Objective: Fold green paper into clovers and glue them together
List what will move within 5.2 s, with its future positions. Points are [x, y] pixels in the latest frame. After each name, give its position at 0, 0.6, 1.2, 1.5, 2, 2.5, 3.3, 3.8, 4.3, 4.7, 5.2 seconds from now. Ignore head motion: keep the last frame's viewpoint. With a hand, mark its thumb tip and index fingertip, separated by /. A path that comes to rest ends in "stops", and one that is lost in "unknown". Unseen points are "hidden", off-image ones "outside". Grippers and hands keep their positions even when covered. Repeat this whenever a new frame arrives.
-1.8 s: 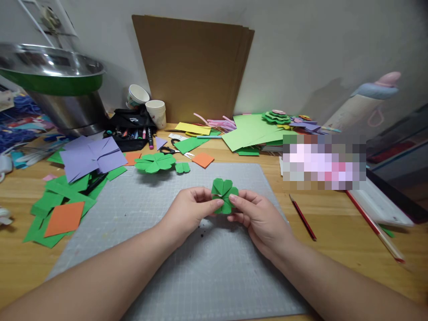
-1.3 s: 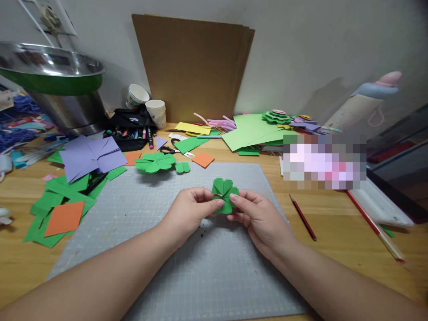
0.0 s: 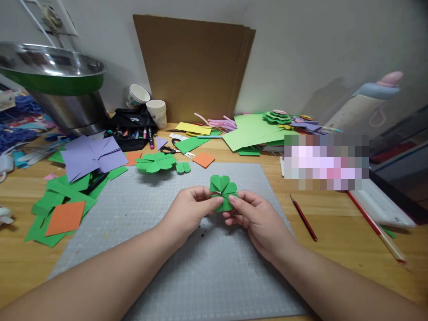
small green paper clover: [223, 192] [224, 193] [223, 200] [223, 200] [222, 202] [220, 203] [222, 202] [221, 202] [220, 207] stops
left hand: [227, 199]/[222, 202] [228, 201]/[224, 203] [219, 188]/[215, 188] [219, 189]/[216, 190] [220, 191]/[210, 195] [222, 194]/[218, 193] [221, 190]/[226, 192] [226, 199]/[218, 193] [228, 203]/[216, 183] [226, 205]/[216, 185] [225, 204]/[217, 189]
right hand: [228, 197]/[227, 203] [226, 199]/[225, 203] [225, 202]/[227, 209] [225, 201]/[227, 209] [223, 202]/[226, 209] [223, 201]/[227, 210] [223, 201]/[228, 211] [223, 202]/[228, 211] stops

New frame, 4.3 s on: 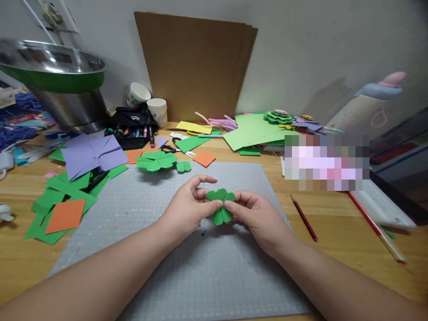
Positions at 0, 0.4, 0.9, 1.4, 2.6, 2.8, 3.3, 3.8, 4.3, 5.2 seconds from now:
small green paper clover: [221, 206] [220, 208] [222, 207] [223, 204] [239, 191] [239, 192] [230, 203] [232, 198] [235, 194] [230, 200]
folded green heart-shaped leaf: [183, 166] [183, 166] [183, 166] [183, 166] [208, 180] [215, 193] [212, 193] [213, 185] [217, 194] [213, 200]
left hand: [229, 202]/[216, 182] [227, 204]/[216, 184] [226, 203]/[218, 188] [224, 203]/[217, 189] [214, 186]/[208, 184] [221, 201]/[217, 184] [216, 199]/[216, 190] [220, 185]/[216, 183] [224, 191]/[213, 194] [220, 196]/[211, 200]
right hand: [223, 202]/[226, 206] [221, 206]/[224, 209] [221, 204]/[224, 208] [223, 204]/[222, 207] [238, 188]/[235, 192] [238, 190]/[232, 190] [225, 203]/[223, 205] [229, 196]/[224, 198] [230, 193]/[230, 194] [227, 199]/[228, 202]

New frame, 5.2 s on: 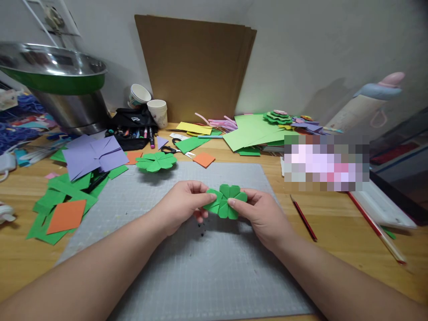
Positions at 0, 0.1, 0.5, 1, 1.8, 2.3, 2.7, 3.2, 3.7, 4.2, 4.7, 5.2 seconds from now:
folded green heart-shaped leaf: [213, 201] [212, 202] [213, 201] [213, 202] [215, 194] [215, 190] [214, 193] [215, 193] [215, 197] [214, 204] [212, 210] [212, 210]
left hand: [220, 196]/[211, 200] [219, 196]/[210, 200] [219, 197]/[209, 202] [221, 199]/[211, 201] [221, 200]/[214, 195] [222, 195]/[211, 191] [221, 197]/[209, 194] [221, 198]/[209, 195] [221, 204]/[209, 201] [220, 191]/[212, 196] [219, 203]/[210, 204] [221, 200]/[212, 203]

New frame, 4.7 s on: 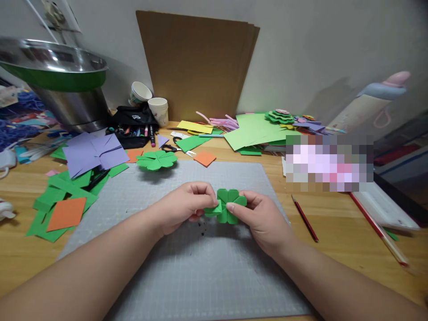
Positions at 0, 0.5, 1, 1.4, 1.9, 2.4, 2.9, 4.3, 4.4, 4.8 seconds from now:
folded green heart-shaped leaf: [213, 209] [213, 209] [214, 208] [213, 210] [216, 198] [216, 203] [219, 200] [219, 198] [219, 198] hidden

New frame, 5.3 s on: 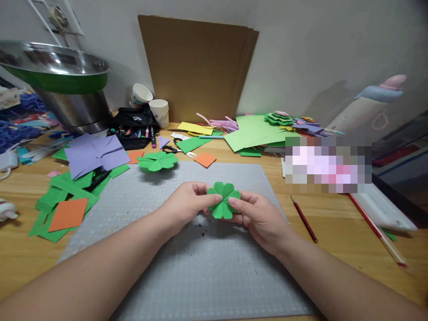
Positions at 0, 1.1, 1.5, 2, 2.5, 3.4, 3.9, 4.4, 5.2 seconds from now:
small green paper clover: [223, 200] [244, 233] [247, 247] [232, 202] [229, 199] stops
green rectangular paper strip: [119, 170] [119, 170] [119, 170] [119, 170] [119, 170] [119, 170] [119, 170] [119, 170] [157, 190]
large orange paper square: [69, 215] [69, 215] [69, 215] [69, 215] [69, 215] [69, 215] [65, 213] [85, 211] [85, 211]
left hand: [227, 199]/[223, 203] [236, 221]/[237, 231] [239, 236]/[244, 242] [214, 191]/[220, 172] [229, 196]/[221, 205] [204, 199]/[192, 171] [81, 187]/[59, 186] [73, 167]/[60, 156] unknown
right hand: [228, 199]/[219, 200] [236, 218]/[232, 228] [241, 232]/[235, 238] [235, 197]/[229, 198] [233, 194]/[225, 193] [231, 197]/[224, 197] stops

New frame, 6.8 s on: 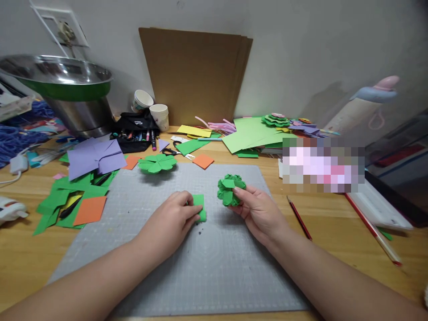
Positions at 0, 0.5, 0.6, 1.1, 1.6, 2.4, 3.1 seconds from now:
small green paper clover: [231, 190] [230, 190] [230, 190] [229, 191] [223, 194] [190, 199] [193, 195]
green rectangular paper strip: [197, 208] [195, 207] [195, 207] [195, 207] [195, 208] [193, 219] [193, 217]
left hand: [200, 215]/[203, 215] [192, 227]/[198, 224] [191, 228]/[199, 223] [189, 230]/[200, 223] [188, 240]/[207, 223] [198, 251]/[205, 222] [180, 224]/[179, 237]
right hand: [232, 186]/[227, 185] [232, 187]/[227, 187] [232, 187]/[227, 187] [231, 187]/[226, 187] [225, 191]/[220, 191] [189, 194]/[190, 195] [194, 190]/[195, 192]

